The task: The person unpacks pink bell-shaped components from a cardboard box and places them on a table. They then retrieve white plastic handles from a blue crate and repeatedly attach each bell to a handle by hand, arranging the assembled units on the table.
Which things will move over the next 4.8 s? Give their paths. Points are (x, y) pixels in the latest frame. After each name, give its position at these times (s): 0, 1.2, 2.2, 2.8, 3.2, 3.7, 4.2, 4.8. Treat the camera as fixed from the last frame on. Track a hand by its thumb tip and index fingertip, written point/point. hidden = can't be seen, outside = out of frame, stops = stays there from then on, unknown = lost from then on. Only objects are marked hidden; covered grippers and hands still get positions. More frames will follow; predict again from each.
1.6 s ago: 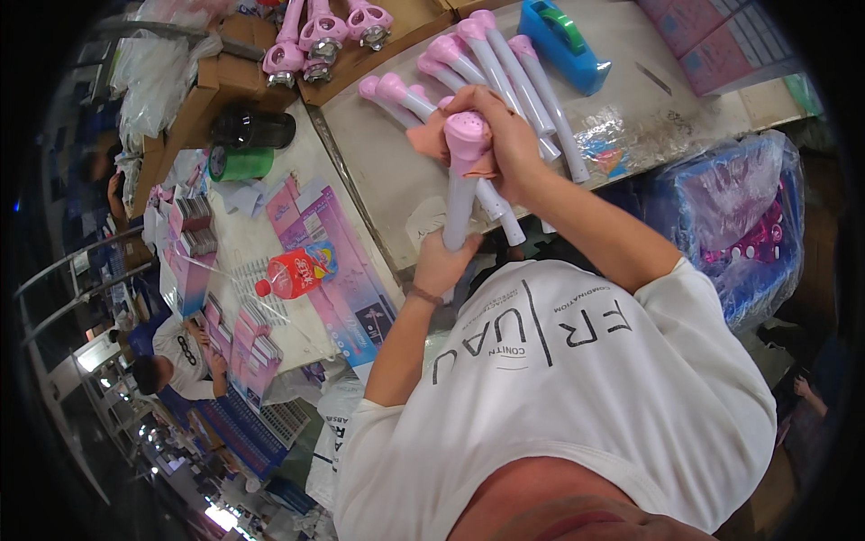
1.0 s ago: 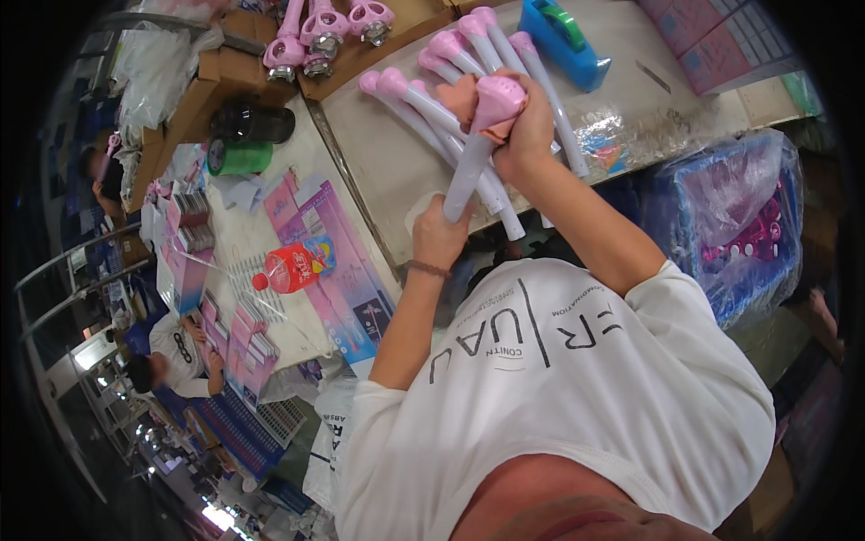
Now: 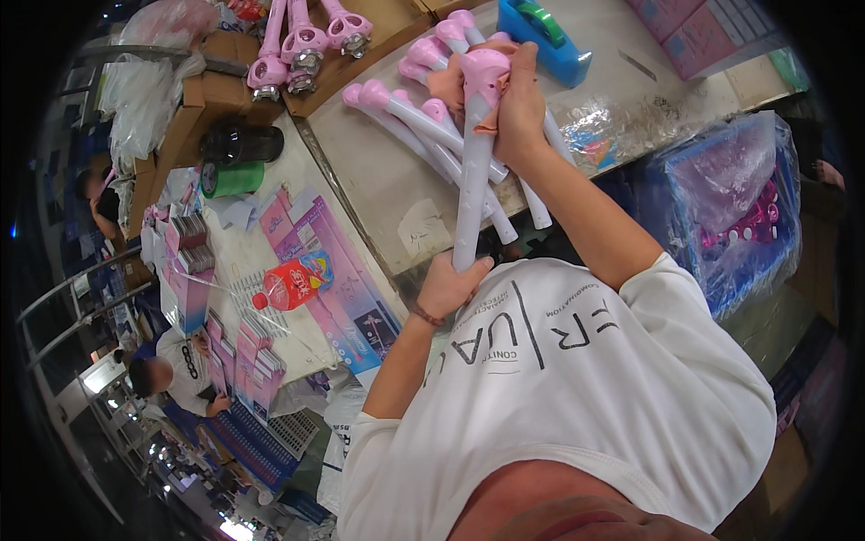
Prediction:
salmon-colored cloth: (453, 87) (492, 62) (442, 146) (440, 194) (436, 104) (420, 126) (418, 110) (376, 199)
white handle with pink end: (474, 169) (449, 167) (433, 161) (407, 176) (410, 199) (413, 213) (421, 191) (402, 207)
left hand: (488, 265)/(478, 275) (475, 279)/(470, 286) (447, 180)/(440, 177) (437, 203)/(429, 193) (415, 240)/(439, 228) (400, 250)/(434, 247) (456, 293)/(466, 281) (457, 294)/(468, 284)
right hand: (529, 49)/(478, 54) (525, 14)/(480, 34) (466, 88)/(430, 126) (438, 105)/(407, 139) (460, 42)/(382, 62) (422, 47)/(355, 93) (429, 45)/(365, 81) (353, 170)/(362, 165)

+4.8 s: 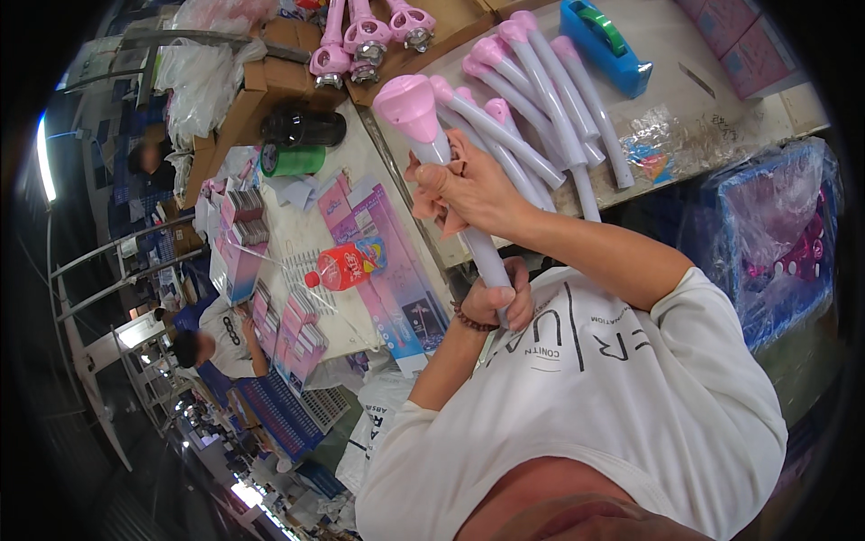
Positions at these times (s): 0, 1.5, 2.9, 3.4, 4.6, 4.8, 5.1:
salmon-colored cloth: (435, 196) (468, 135) (558, 205) (588, 200) (564, 65) (568, 236) (591, 211)
white handle with pink end: (459, 206) (497, 182) (431, 177) (511, 104) outside stops
white handle with pink end: (500, 134) (500, 134) (500, 134) (500, 134) (508, 169) (540, 278) (537, 248)
left hand: (504, 295)/(516, 286) (531, 251)/(502, 236) (375, 158)/(391, 154) (487, 141)/(499, 130) (526, 182)/(520, 177) (563, 298)/(581, 277) (556, 258)/(550, 239)
right hand: (415, 167)/(423, 161) (458, 94)/(456, 109) (557, 140)/(547, 175) (575, 181)/(569, 167) (582, 83)/(555, 86) (595, 267)/(572, 240) (577, 200)/(578, 218)

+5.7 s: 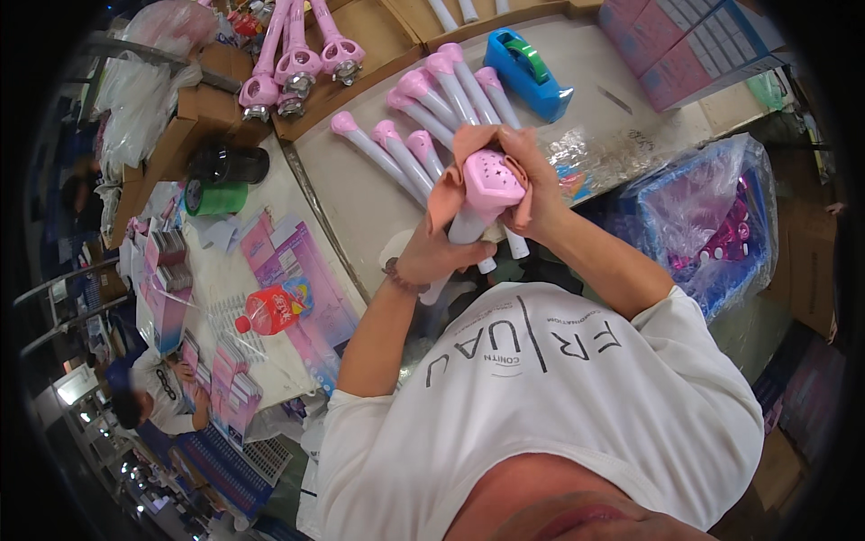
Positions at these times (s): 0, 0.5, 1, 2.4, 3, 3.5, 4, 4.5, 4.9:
salmon-colored cloth: (466, 165) (443, 153) (462, 137) (410, 250) (483, 219) (535, 211) (543, 11) (492, 66) (490, 226)
white handle with pink end: (462, 234) (453, 222) (476, 211) (433, 225) (375, 195) (463, 169) outside stops
white handle with pink end: (385, 164) (385, 164) (385, 164) (385, 164) (385, 164) (385, 164) (384, 163) (372, 184) (447, 292)
left hand: (487, 255)/(481, 194) (459, 267)/(453, 254) (483, 260)/(464, 253) (394, 210)/(396, 179) (275, 221)/(278, 203) (386, 163)/(418, 153) (398, 177)/(387, 183) (392, 207)/(384, 209) (465, 331)/(457, 334)
right hand: (501, 132)/(473, 144) (497, 100)/(465, 117) (462, 120)/(459, 95) (404, 254)/(407, 249) (500, 149)/(465, 192) (522, 208)/(510, 200) outside (516, 52)/(482, 64) (490, 242)/(474, 239)

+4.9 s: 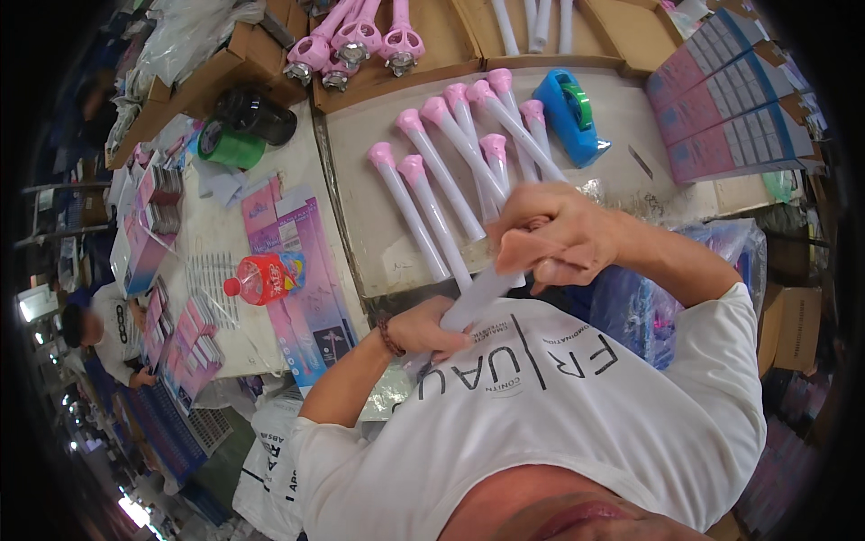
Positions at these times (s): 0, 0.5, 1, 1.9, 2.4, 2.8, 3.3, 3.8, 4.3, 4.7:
salmon-colored cloth: (538, 252) (553, 289) (587, 278) (757, 322) (738, 302) (731, 289) (726, 309) (645, 309) (672, 325) (595, 308)
white handle with pink end: (473, 303) (457, 300) (536, 327) (692, 317) (692, 310) (691, 315) (702, 285) (641, 278) (601, 288) (520, 276)
left hand: (469, 344)/(457, 346) (442, 313)/(438, 296) (515, 343)/(519, 321) (634, 304)/(624, 294) (630, 305)/(618, 295) (613, 334)/(609, 315) (630, 317)/(623, 304) (654, 317)/(656, 262) (554, 211)/(560, 216) (498, 228)/(505, 236)
right hand: (537, 266)/(519, 259) (521, 263)/(518, 291) (617, 247)/(592, 253) (764, 335)/(746, 301) (759, 313)/(747, 292) (759, 298)/(746, 285) (730, 304)/(723, 301) (628, 317)/(639, 304) (687, 320)/(659, 319) (595, 318)/(586, 306)

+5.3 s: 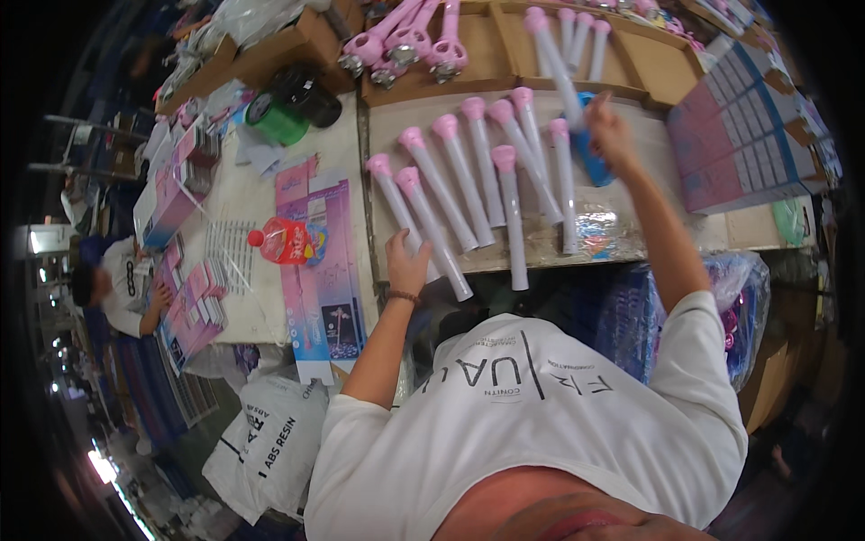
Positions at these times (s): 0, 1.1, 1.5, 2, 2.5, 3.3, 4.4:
salmon-colored cloth: (599, 119) (607, 264) (648, 255) (628, 175) (640, 159) (563, 211) (591, 213)
white handle with pink end: (556, 68) (536, 50) stops
white handle with pink end: (403, 218) (528, 282) (566, 267) (558, 212) (563, 201) (553, 174) (479, 203)
left hand: (426, 242)/(405, 229) (491, 305)/(484, 294) (519, 274)/(512, 261) (543, 242)/(530, 228) (543, 250)/(532, 238) (562, 260)/(567, 239) (431, 164)/(447, 168)
right hand: (585, 111)/(590, 122) (595, 260)/(592, 265) (660, 238)/(630, 240) (660, 162)/(644, 160) (666, 137)/(633, 138) (554, 189)/(537, 179) (592, 195)/(575, 223)

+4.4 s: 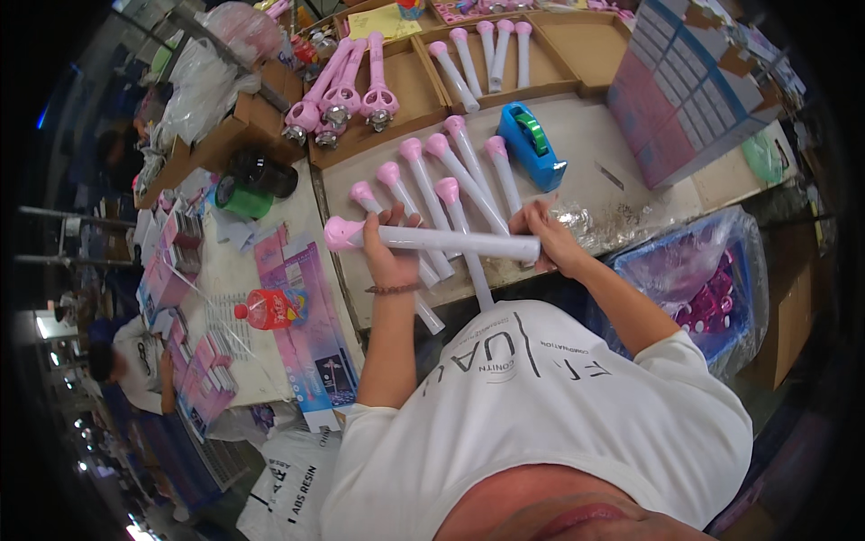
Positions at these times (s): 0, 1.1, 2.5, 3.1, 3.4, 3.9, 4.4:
salmon-colored cloth: (530, 225) (478, 159) (493, 205) (535, 173) (537, 163) (483, 215) (485, 211)
white handle with pink end: (432, 239) (505, 52) stops
white handle with pink end: (416, 300) (397, 274) (498, 244) (495, 223) (502, 212) (497, 207) (533, 248)
left hand: (370, 218)/(386, 218) (407, 271)/(398, 272) (498, 281)/(495, 272) (496, 248)/(476, 228) (496, 259)/(480, 253) (506, 265)/(497, 255) (465, 198)/(482, 176)
right hand: (525, 208)/(518, 238) (499, 134)/(481, 137) (535, 159)/(496, 170) (548, 146)/(515, 151) (583, 137)/(534, 133) (465, 190)/(481, 154) (476, 247)/(483, 236)

